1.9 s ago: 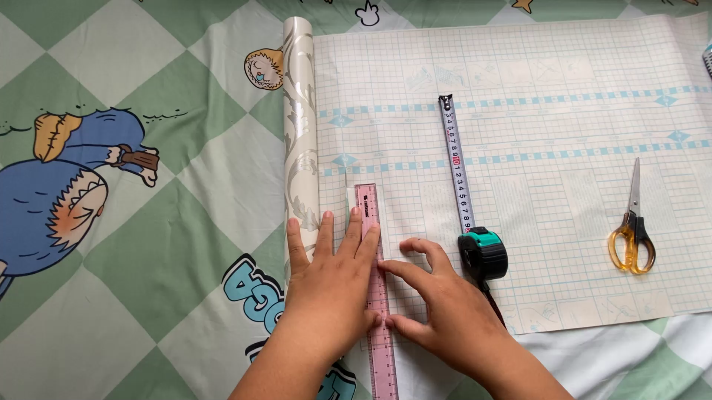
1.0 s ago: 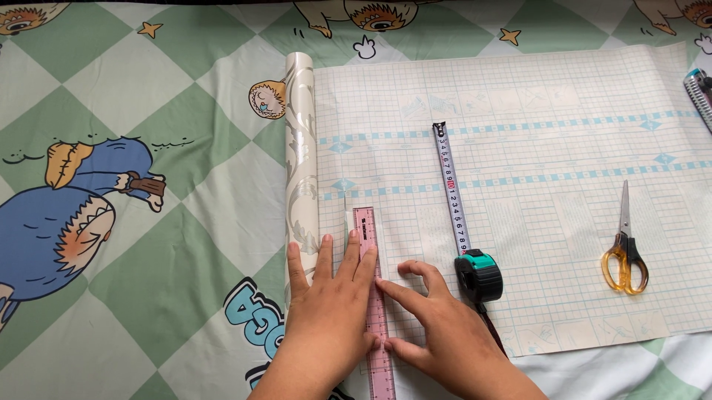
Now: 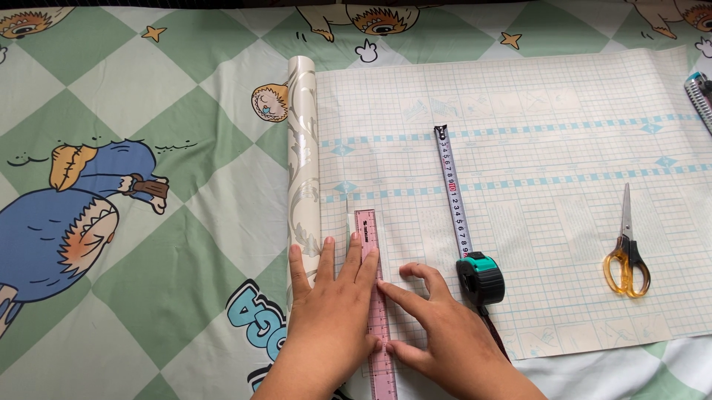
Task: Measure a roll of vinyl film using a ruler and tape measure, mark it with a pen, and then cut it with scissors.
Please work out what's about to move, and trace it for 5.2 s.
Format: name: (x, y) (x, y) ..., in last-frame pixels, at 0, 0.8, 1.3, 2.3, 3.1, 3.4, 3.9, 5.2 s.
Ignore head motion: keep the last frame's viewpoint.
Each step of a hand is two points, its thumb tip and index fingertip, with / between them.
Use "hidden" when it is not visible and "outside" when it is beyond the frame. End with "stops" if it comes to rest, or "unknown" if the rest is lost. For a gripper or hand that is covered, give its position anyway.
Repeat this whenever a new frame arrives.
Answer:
black and teal tape measure: (481, 279) (481, 279) (481, 279) (481, 279) (458, 283) (630, 304) outside outside
left hand: (374, 342)/(366, 250) (375, 340)/(367, 253) (372, 343)/(368, 252) (373, 302)/(364, 247) (353, 296)/(332, 251) (295, 299)/(254, 267) (306, 298)/(276, 279) (315, 299)/(278, 282)
right hand: (389, 348)/(385, 286) (391, 348)/(386, 285) (448, 285)/(481, 238) (561, 249)/(567, 244) (443, 294)/(432, 282) (604, 311)/(586, 282) (638, 296)/(656, 270) (538, 287)/(555, 257)

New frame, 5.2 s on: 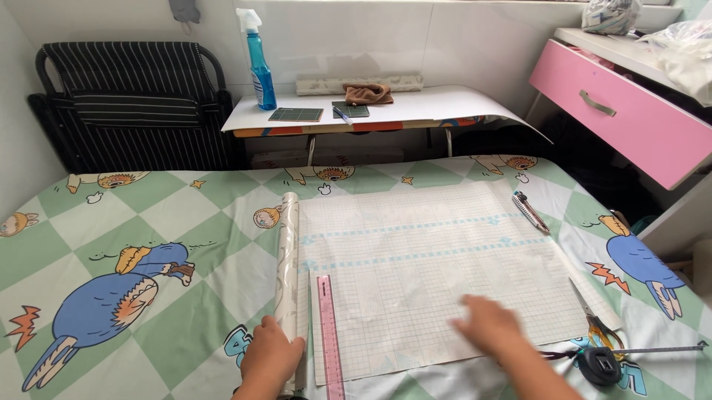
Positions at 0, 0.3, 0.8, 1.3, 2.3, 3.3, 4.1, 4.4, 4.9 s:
roll of patterned vinyl film with grid backing: (423, 270) (422, 269) (422, 272) (424, 267) hidden (381, 281) (269, 273) (273, 269) (277, 272)
pink ruler: (329, 337) (327, 336) (403, 302) (400, 294) (531, 253) (539, 265) (377, 242) (368, 277) (432, 287)
right hand: (454, 323)/(465, 303) (325, 384)/(334, 362) (402, 351)/(416, 333) (421, 341)/(419, 338) (554, 282)/(553, 281) (541, 296)/(571, 290) (386, 281)/(417, 252) (400, 302)/(409, 269) (412, 322)/(434, 278)

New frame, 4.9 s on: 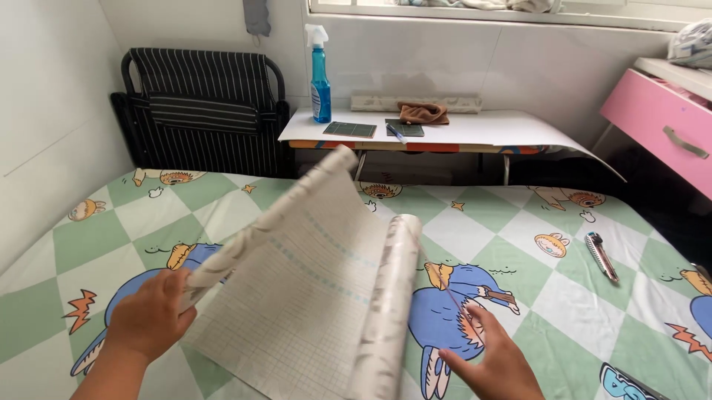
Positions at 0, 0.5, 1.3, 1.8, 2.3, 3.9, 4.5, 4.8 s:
roll of patterned vinyl film with grid backing: (306, 283) (322, 270) (404, 300) (392, 285) (394, 291) (389, 273) (379, 259) (379, 266)
pink ruler: (467, 320) (292, 376) hidden hidden (321, 364) (417, 216) (410, 212) (410, 252)
left hand: (188, 308)/(181, 275) (185, 295)/(178, 266) (327, 227)/(335, 218) (319, 203)/(327, 191) (320, 265)/(327, 246) (343, 341)/(332, 344) (326, 319)/(324, 329) (355, 349)/(347, 339)
right hand: (442, 356)/(469, 311) (369, 350)/(332, 315) unknown

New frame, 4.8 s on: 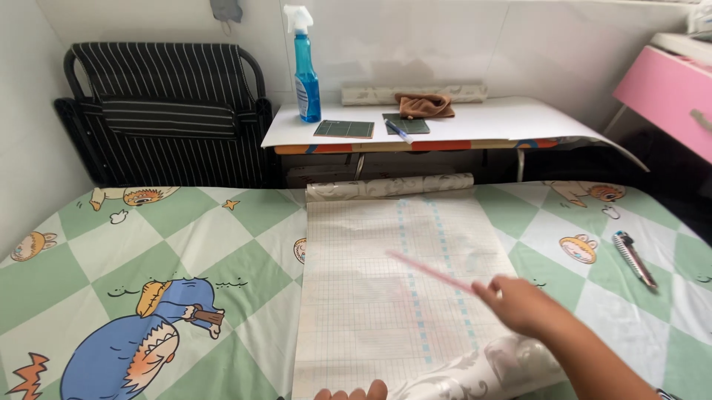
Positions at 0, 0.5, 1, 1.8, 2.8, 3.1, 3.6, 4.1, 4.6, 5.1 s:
roll of patterned vinyl film with grid backing: (400, 289) (411, 315) (426, 341) (433, 380) (440, 356) (438, 304) stops
pink ruler: (439, 276) (466, 389) (462, 381) (502, 380) outside (427, 373) outside outside outside outside
left hand: (382, 393)/(371, 380) outside outside outside outside outside outside outside outside outside
right hand: (476, 290)/(487, 305) outside outside outside outside outside outside outside outside outside

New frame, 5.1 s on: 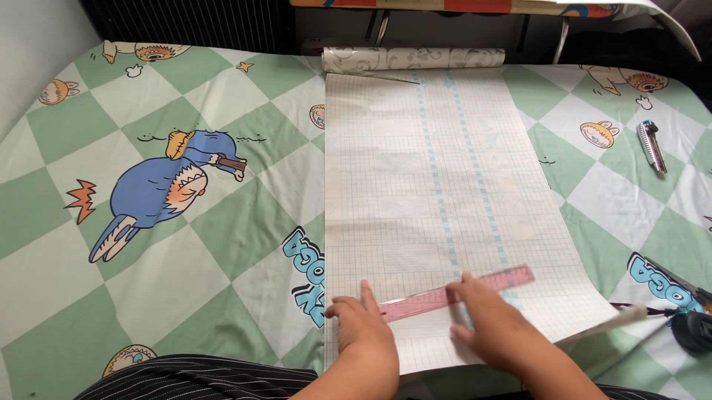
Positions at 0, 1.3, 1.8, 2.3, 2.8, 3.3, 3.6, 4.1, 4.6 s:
pink ruler: (451, 296) hidden hidden (438, 256) (435, 266) (422, 264) (416, 273) stops
blue pen: hidden outside (462, 114) (486, 236) (487, 237) (453, 224) (457, 233) (476, 230) (476, 230)
translucent pen cap: hidden outside (494, 128) hidden hidden hidden hidden hidden hidden
left hand: (364, 342)/(367, 306) (319, 154)/(303, 129) (321, 184)/(323, 167) (378, 276)/(375, 251) (400, 345)/(397, 294) (391, 323)/(387, 281) (381, 332)/(372, 283) (399, 351)/(370, 284) (404, 345)/(371, 283)
right hand: (456, 331)/(451, 291) (456, 28)/(458, 23) (482, 160)/(486, 144) (499, 256)/(488, 256) (485, 257)/(485, 277) (447, 267)/(487, 254) (448, 274)/(490, 271) (458, 275)/(506, 272) (457, 273)/(508, 273)

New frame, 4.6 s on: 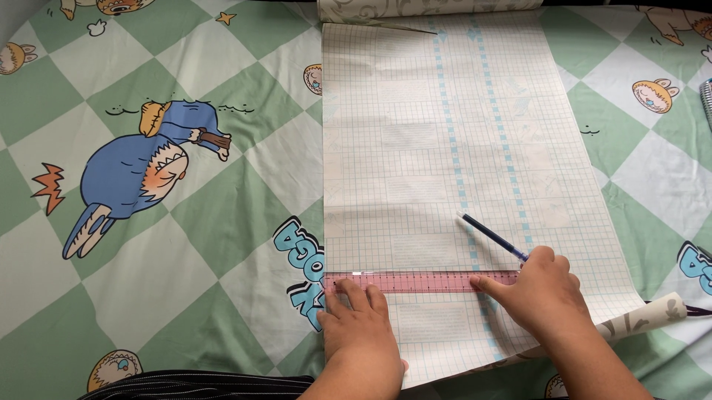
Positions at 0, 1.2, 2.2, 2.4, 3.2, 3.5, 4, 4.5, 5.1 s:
blue pen: (496, 239) (497, 240) (501, 239) (508, 231) (657, 221) (508, 279) (534, 237) (527, 244) (530, 255)
translucent pen cap: hidden (524, 259) (526, 257) (535, 250) (502, 323) (466, 352) (448, 347) (432, 343) (432, 343)
left hand: (403, 362)/(365, 287) (403, 366)/(384, 286) (404, 362)/(387, 289) (405, 341)/(381, 275) (484, 329)/(483, 360) (459, 360)/(438, 351) outside/(449, 399) (442, 351)/(424, 340) (414, 345)/(408, 342)
right hand: (467, 277)/(529, 275) (469, 278)/(534, 277) (472, 277)/(536, 274) (494, 254)/(546, 262) (610, 239)/(613, 249) (493, 258)/(485, 264) (517, 217)/(494, 229) (500, 239)/(479, 236) (507, 252)/(484, 254)

